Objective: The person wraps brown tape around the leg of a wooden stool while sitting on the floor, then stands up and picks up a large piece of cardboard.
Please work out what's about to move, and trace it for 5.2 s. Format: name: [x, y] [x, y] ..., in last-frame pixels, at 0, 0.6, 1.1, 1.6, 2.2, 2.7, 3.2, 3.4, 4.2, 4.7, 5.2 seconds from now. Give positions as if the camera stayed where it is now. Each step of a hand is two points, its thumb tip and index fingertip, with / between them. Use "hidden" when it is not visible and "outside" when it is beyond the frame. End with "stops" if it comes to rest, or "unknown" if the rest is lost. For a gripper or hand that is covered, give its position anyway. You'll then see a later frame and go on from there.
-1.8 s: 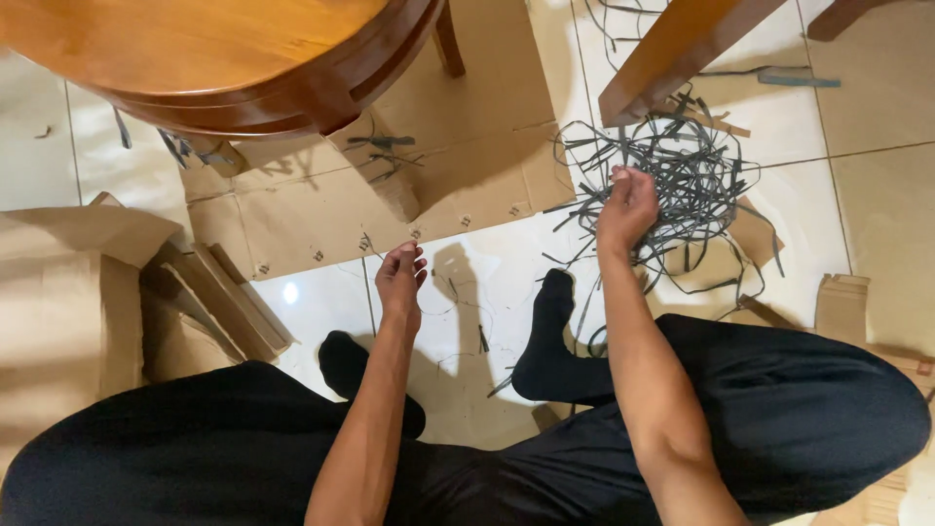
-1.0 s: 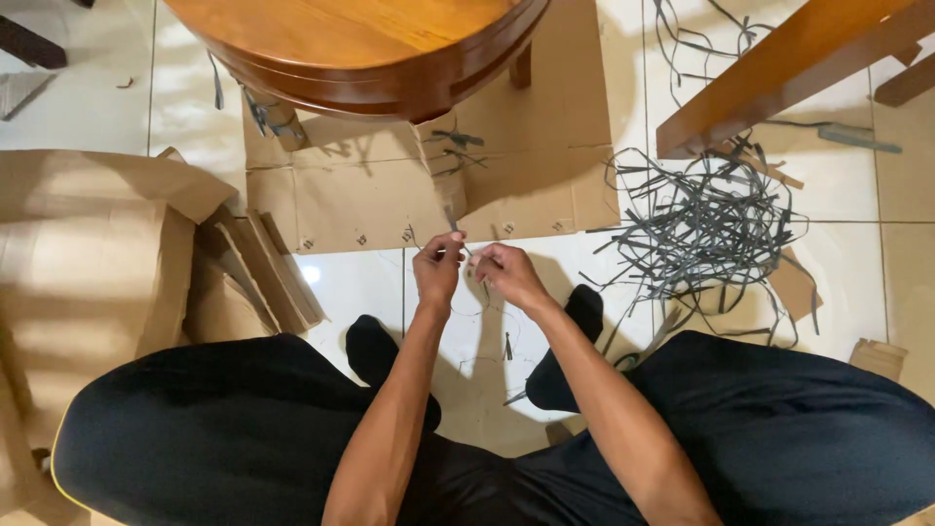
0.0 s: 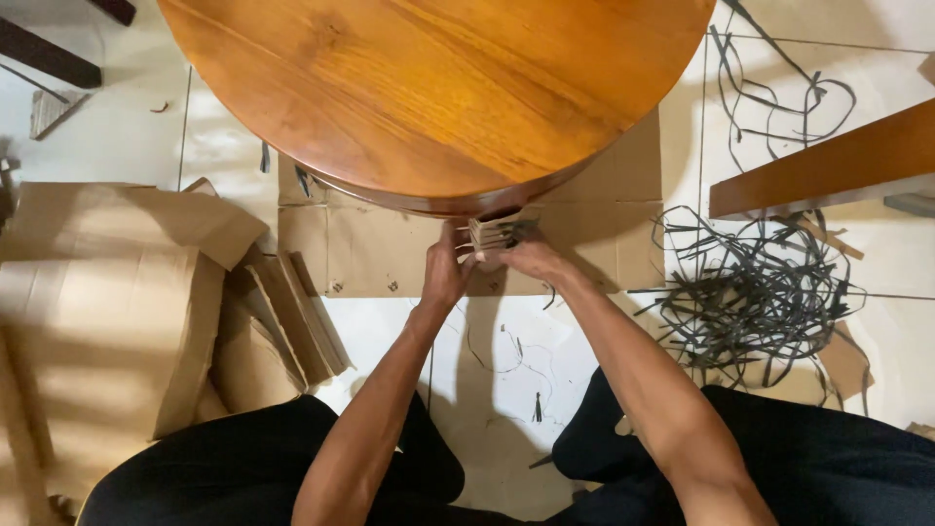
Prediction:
black tie strip: [497, 254] [475, 247] [488, 286] [506, 291] [477, 260] [514, 220] [491, 222] [485, 222] [491, 245] [501, 265] [500, 260]
left hand: [480, 253]/[466, 226] [471, 262]/[464, 251] [475, 274]/[473, 276] [508, 310]/[504, 311] [500, 308]/[498, 313] [460, 250]/[464, 213] [460, 233]/[472, 199] [460, 233]/[465, 226] [470, 248]/[470, 256] [495, 260]/[501, 267] [504, 253]/[506, 261]
right hand: [484, 259]/[507, 258] [486, 257]/[499, 247] [512, 282]/[514, 281] [506, 273]/[507, 269] [491, 270]/[487, 271] [519, 229]/[511, 221] [507, 225]/[495, 203] [502, 222]/[495, 208] [511, 261]/[506, 263] [513, 275]/[509, 276] [505, 285]/[500, 284]

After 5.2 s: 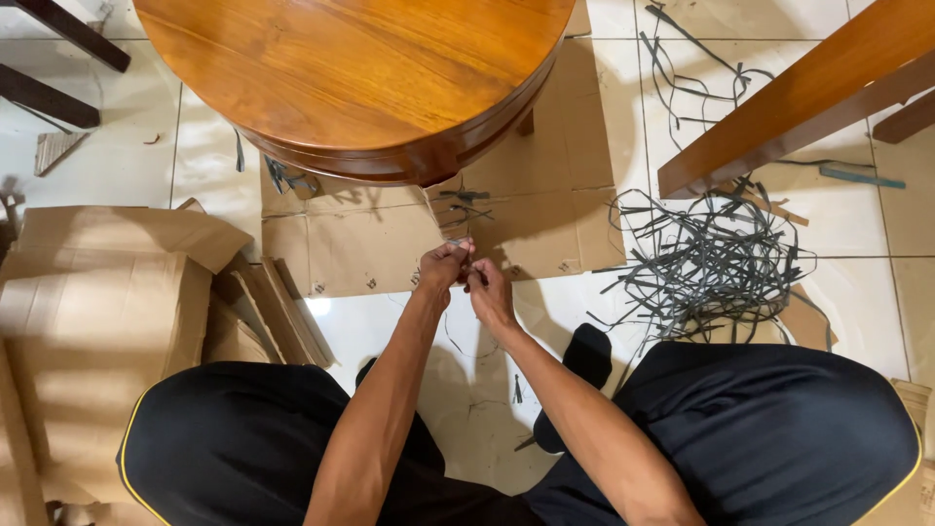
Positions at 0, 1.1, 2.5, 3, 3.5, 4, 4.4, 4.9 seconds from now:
left hand: [467, 242]/[470, 249] [475, 247]/[473, 246] [470, 253]/[470, 258] [462, 256]/[464, 256] [455, 254]/[452, 262] [471, 250]/[469, 253] [467, 253]/[468, 257] [461, 251]/[462, 260]
right hand: [470, 271]/[466, 271] [482, 236]/[478, 236] [469, 244]/[472, 246] [490, 227]/[488, 227] [486, 218]/[487, 219] [489, 221]/[489, 220] [475, 226]/[477, 226] [481, 238]/[484, 247]

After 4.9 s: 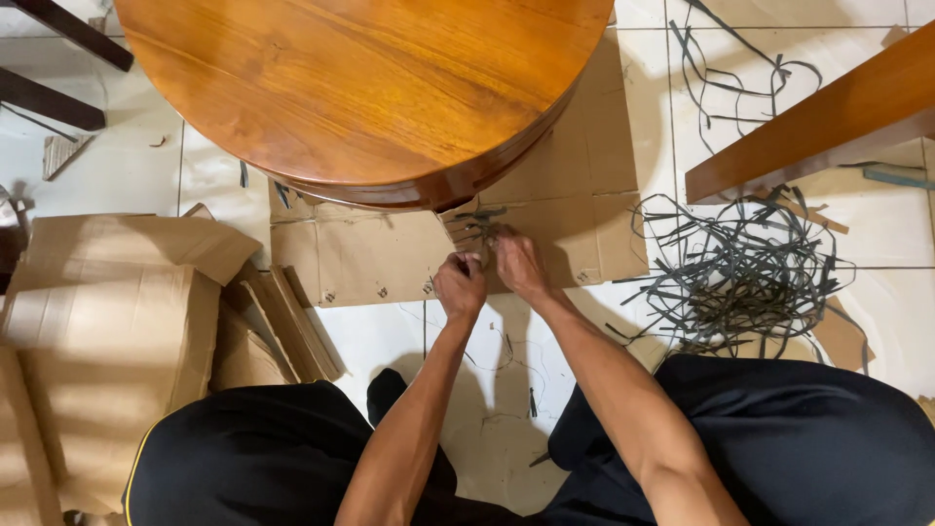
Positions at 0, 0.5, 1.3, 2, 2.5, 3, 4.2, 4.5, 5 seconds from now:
left hand: [471, 255]/[472, 263] [479, 252]/[476, 254] [479, 246]/[479, 242] [485, 248]/[485, 246] [485, 254]/[483, 247] [483, 255]/[478, 246] stops
right hand: [493, 241]/[496, 251] [494, 241]/[495, 248] [490, 256]/[487, 257] [489, 245]/[491, 241] [489, 245]/[490, 241] [490, 248]/[487, 244] [489, 244]/[491, 242] [489, 242]/[491, 239] [511, 227]/[507, 228]

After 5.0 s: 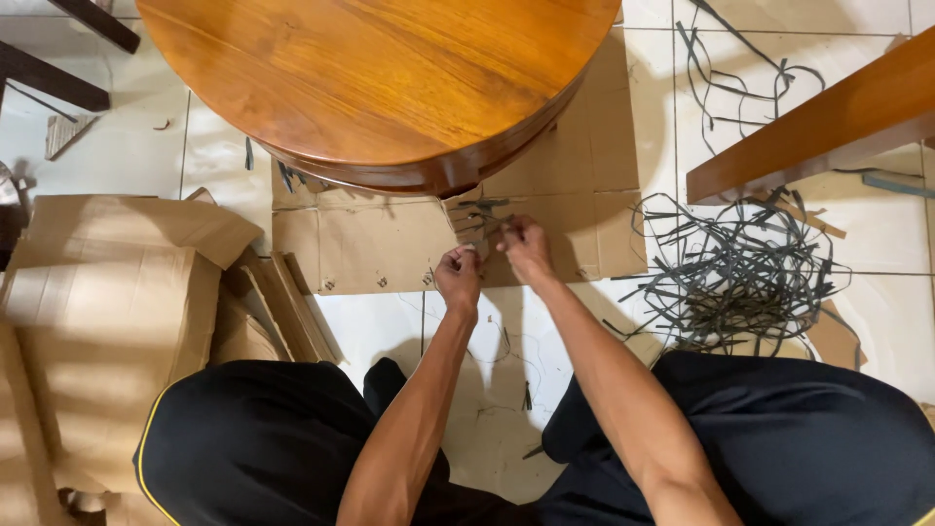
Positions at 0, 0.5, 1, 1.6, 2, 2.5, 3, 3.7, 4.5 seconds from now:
black tie strip: [630, 276] [630, 276] [630, 276] [630, 276] [634, 264] [530, 264] [545, 276] [495, 252] [488, 259]
left hand: [473, 252]/[473, 250] [480, 325]/[474, 324] [474, 332]/[472, 326] [483, 331]/[482, 329] [488, 320]/[487, 318] [511, 284]/[510, 276] [511, 320]/[517, 320] [469, 260]/[452, 234] [458, 264]/[454, 246]
right hand: [507, 225]/[503, 226] [516, 317]/[511, 316] [609, 311]/[618, 297] [585, 289]/[598, 272] [600, 285]/[638, 262] [489, 343]/[493, 307] [541, 269]/[539, 271] [507, 241]/[509, 239] [451, 259]/[476, 263]

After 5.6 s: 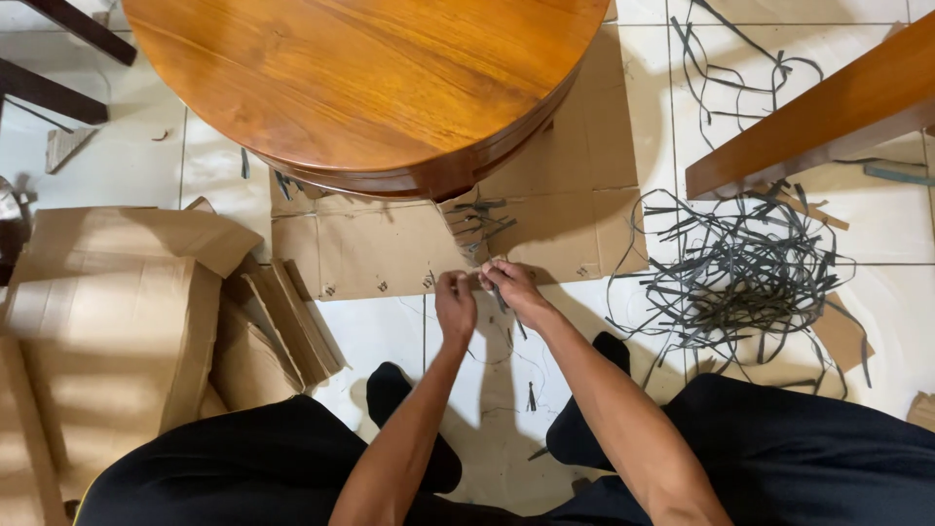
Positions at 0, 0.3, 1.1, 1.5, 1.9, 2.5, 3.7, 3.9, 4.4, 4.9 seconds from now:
black tie strip: [494, 291] [502, 289] [480, 268] [478, 268] [479, 266] [474, 260] [470, 257] [467, 258] [473, 249] [478, 256]
left hand: [464, 275]/[469, 278] [472, 261]/[484, 256] [472, 263]/[472, 267] [476, 265]/[476, 266] [478, 267]/[479, 266] [474, 262]/[458, 260] [461, 268]/[461, 274] [464, 271]/[461, 278] [469, 264]/[465, 272] [473, 266]/[471, 265]
right hand: [481, 262]/[479, 276] [485, 259]/[485, 267] [503, 258]/[503, 262] [492, 250]/[497, 251] [491, 255]/[497, 252] [478, 262]/[482, 255] [499, 219]/[493, 218] [478, 235]/[482, 218] [510, 210]/[511, 193] [497, 243]/[494, 250]

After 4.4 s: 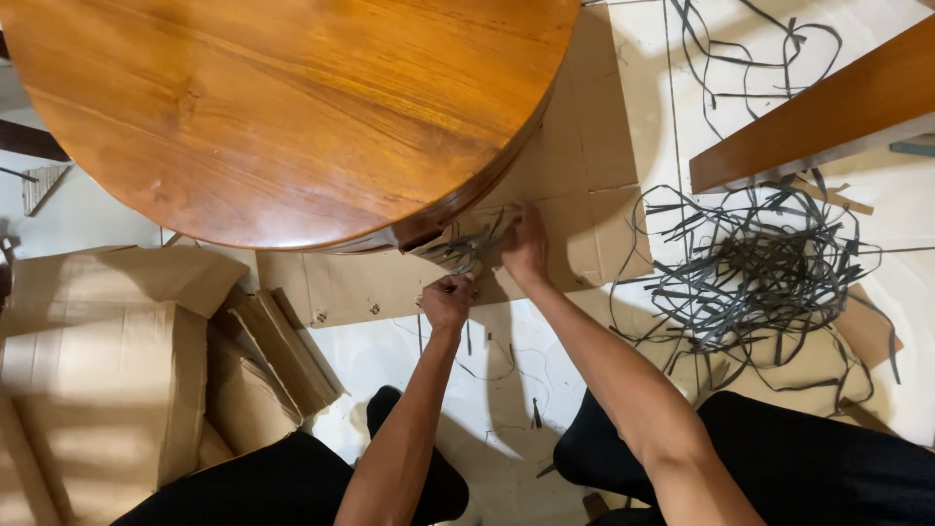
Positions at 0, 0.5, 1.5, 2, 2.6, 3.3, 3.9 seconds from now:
right hand: [511, 221]/[511, 203] [498, 257]/[496, 264] [482, 269]/[484, 264] [479, 273]/[476, 268] [490, 290]/[474, 278] [484, 273]/[484, 271] [495, 245]/[496, 245]

